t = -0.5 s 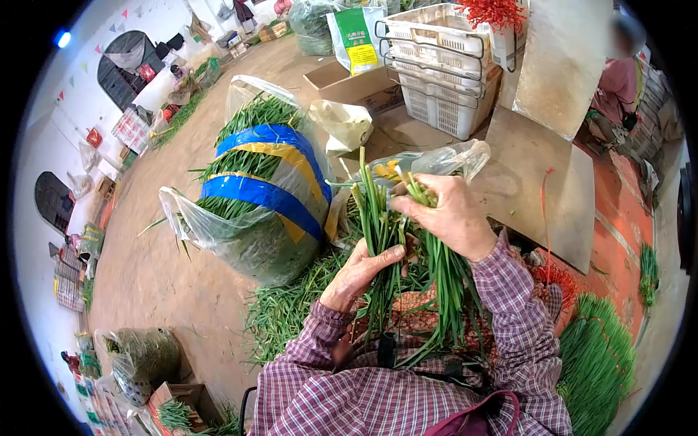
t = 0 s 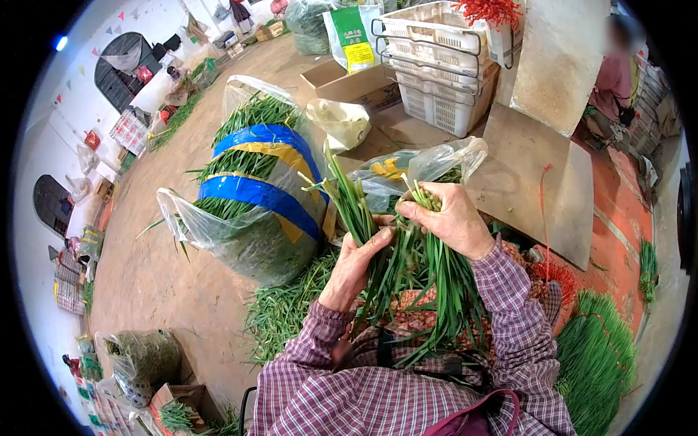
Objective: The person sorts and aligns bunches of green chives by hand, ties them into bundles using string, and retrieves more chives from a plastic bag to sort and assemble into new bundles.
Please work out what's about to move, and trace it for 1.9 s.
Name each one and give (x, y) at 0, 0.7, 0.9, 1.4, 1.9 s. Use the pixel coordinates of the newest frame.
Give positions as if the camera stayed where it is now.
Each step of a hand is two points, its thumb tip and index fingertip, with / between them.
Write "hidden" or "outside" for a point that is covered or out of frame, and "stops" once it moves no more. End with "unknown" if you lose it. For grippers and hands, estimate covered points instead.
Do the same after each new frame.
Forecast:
bunch of green chives with uneven stems: (365, 231) (364, 230) (357, 228) (352, 233) (336, 235)
left hand: (387, 229)/(391, 220) (392, 234)/(389, 226) (388, 234)/(384, 224) (380, 242)/(380, 238) (362, 244)/(361, 238)
right hand: (401, 209)/(411, 203) (399, 202)/(406, 205) (397, 211)/(402, 211) (399, 226)/(415, 226) (404, 222)/(407, 204)

